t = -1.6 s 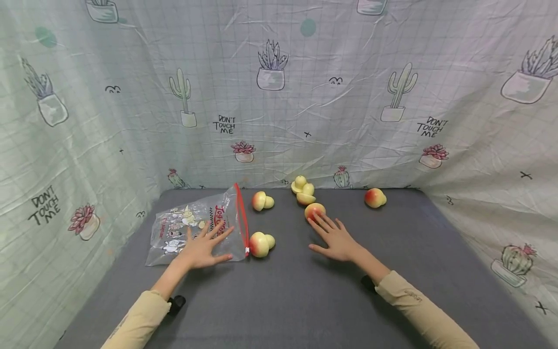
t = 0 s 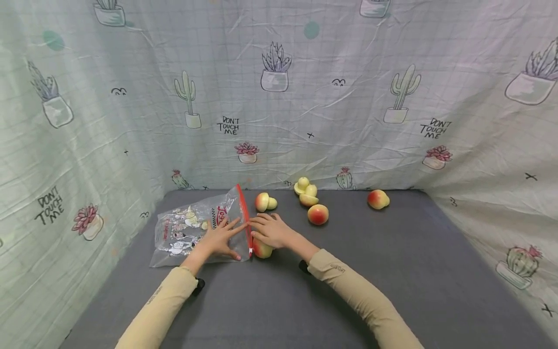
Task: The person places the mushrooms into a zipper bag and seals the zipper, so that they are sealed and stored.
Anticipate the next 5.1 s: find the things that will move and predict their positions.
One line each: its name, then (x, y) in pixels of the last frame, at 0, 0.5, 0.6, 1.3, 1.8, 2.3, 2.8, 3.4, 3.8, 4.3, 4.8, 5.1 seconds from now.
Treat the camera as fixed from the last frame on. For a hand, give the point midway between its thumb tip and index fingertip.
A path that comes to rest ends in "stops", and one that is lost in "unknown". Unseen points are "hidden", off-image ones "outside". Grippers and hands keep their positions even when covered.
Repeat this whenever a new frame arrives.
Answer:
left hand: (241, 241) (242, 243) (243, 244) (242, 246) (241, 246) (236, 244) (230, 237) (233, 237) (232, 240) (232, 245) stops
right hand: (247, 229) (248, 222) (249, 222) (251, 227) (251, 231) (250, 230) (250, 230) (250, 230) (251, 231) (254, 233) (259, 229) (264, 226)

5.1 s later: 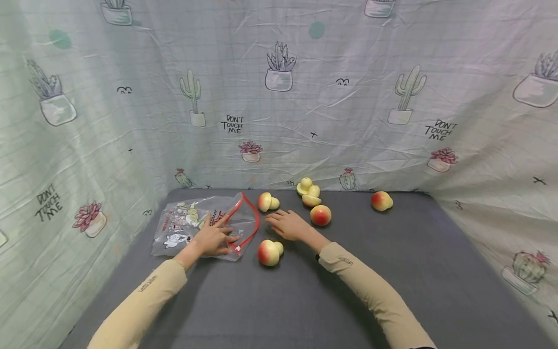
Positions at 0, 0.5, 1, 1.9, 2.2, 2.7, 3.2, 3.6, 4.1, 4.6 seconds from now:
right hand: (266, 226) (276, 230) (280, 233) (272, 254) (269, 254) (266, 255) (267, 255) (266, 256) (265, 255) (266, 249)

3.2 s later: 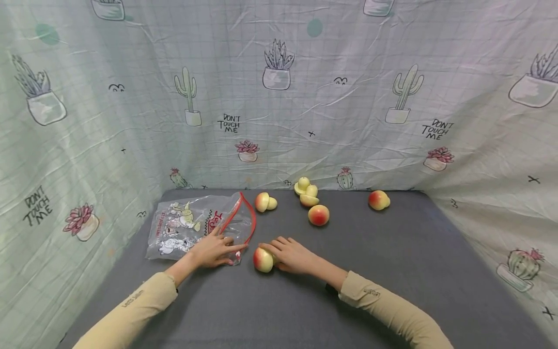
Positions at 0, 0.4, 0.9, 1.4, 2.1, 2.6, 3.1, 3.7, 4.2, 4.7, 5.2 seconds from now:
yellow toy mushroom with red-tipped cap: (265, 259) (265, 260) (264, 258) (265, 252) (267, 242) (262, 228) (259, 219) (254, 217) (252, 216) (249, 217) (248, 219)
right hand: (266, 256) (265, 258) (264, 256) (265, 250) (267, 239) (264, 227) (262, 218) (256, 215) (254, 215) (252, 214) (254, 222)

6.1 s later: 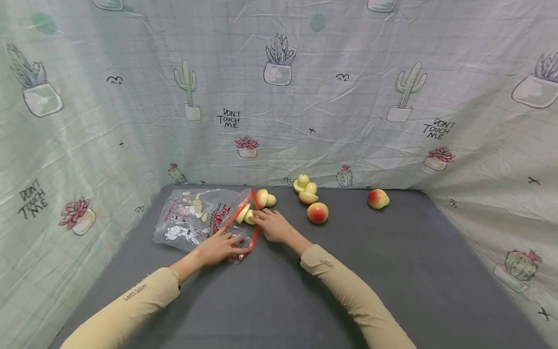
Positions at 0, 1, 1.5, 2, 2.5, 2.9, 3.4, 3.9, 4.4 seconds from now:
yellow toy mushroom with red-tipped cap: (246, 214) (240, 211) (237, 210) (236, 210) (235, 209) (232, 208) (229, 208) stops
left hand: (239, 256) (239, 257) (237, 254) (234, 251) stops
right hand: (254, 224) (244, 226) (243, 225) (244, 225) (244, 225) (242, 226) (237, 224) stops

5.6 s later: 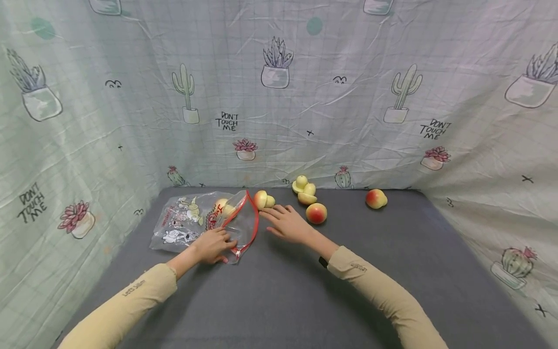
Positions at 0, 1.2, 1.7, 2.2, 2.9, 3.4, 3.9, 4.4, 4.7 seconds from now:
right hand: (261, 223) (324, 218) (349, 209) (369, 204) (383, 199) (378, 198) (375, 198) (377, 200) (378, 202)

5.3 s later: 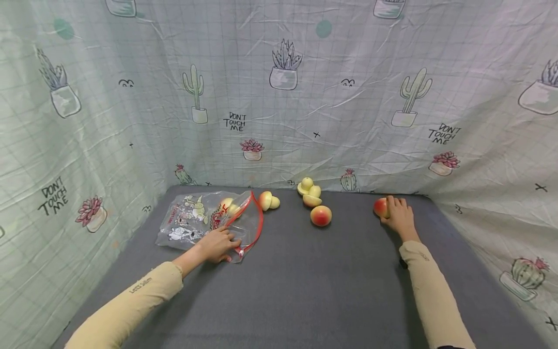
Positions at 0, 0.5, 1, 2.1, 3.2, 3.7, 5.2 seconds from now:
yellow toy mushroom with red-tipped cap: (382, 207) (383, 209) (378, 209) (353, 217) (314, 225) (298, 226) (268, 215)
right hand: (385, 210) (384, 210) (378, 211) (351, 219) (312, 227) (295, 228) (265, 216)

